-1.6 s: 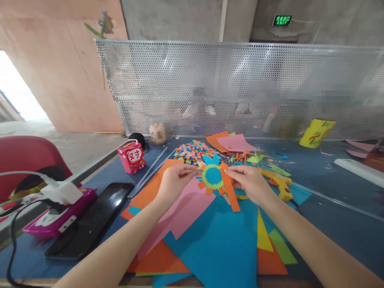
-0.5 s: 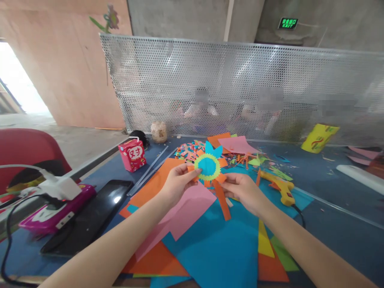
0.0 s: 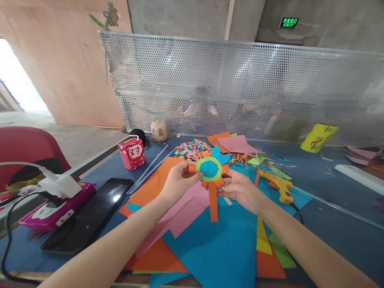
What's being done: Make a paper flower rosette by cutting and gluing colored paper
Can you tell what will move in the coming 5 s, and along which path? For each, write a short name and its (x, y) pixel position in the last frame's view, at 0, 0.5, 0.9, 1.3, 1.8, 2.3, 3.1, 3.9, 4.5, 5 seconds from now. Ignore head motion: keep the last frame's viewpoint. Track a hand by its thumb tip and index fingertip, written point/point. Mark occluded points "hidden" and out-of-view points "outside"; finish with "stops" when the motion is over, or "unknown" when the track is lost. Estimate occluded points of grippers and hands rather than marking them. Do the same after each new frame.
blue, green and orange paper flower: (209, 169) (212, 172) (205, 167) (206, 167) (200, 163) (194, 158) (208, 171) (206, 169) (206, 168) (201, 164)
orange paper strip: (213, 198) (219, 206) (215, 195) (218, 196) (214, 188) (210, 182) (223, 180) (219, 198) (216, 195) (214, 189)
left hand: (207, 174)/(201, 168) (211, 178)/(205, 172) (207, 174)/(198, 168) (206, 174)/(198, 169) (202, 171)/(192, 165) (198, 165)/(188, 161) (210, 178)/(202, 172) (209, 176)/(201, 171) (209, 177)/(200, 172) (204, 171)/(196, 168)
right hand: (219, 188)/(212, 172) (212, 188)/(213, 175) (213, 189)/(217, 175) (211, 187)/(216, 172) (213, 196)/(214, 178) (215, 190)/(216, 177) (223, 174)/(226, 163) (212, 189)/(213, 192) (211, 189)/(212, 191) (212, 192)/(214, 190)

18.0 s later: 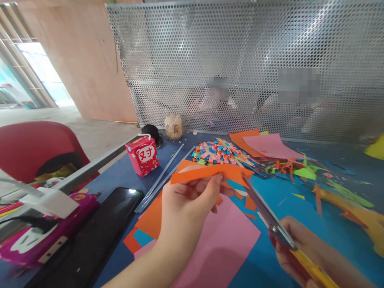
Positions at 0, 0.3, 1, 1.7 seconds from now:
orange paper strip: (210, 172) (209, 172) (203, 167) (205, 167)
left hand: (222, 174)/(228, 178) (223, 175)/(227, 177) (213, 169)/(214, 172) (214, 171)/(218, 173)
right hand: (274, 226)/(279, 245) (272, 227)/(273, 243) (273, 225)/(280, 239) (272, 234)/(278, 246)

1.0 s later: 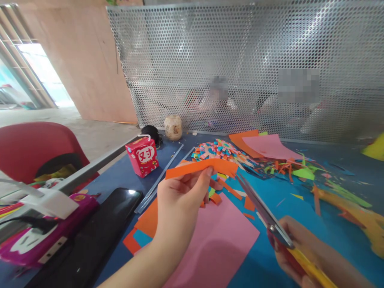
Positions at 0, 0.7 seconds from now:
right hand: (273, 225)/(280, 239) (271, 234)/(277, 246)

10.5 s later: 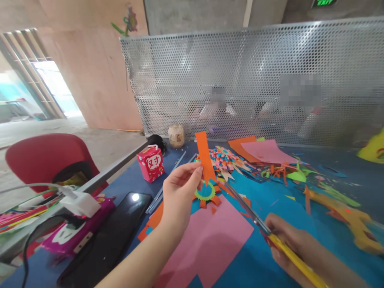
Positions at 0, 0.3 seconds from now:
orange paper strip: (205, 158) (218, 169)
left hand: (204, 167)/(202, 167) (220, 177)/(215, 178)

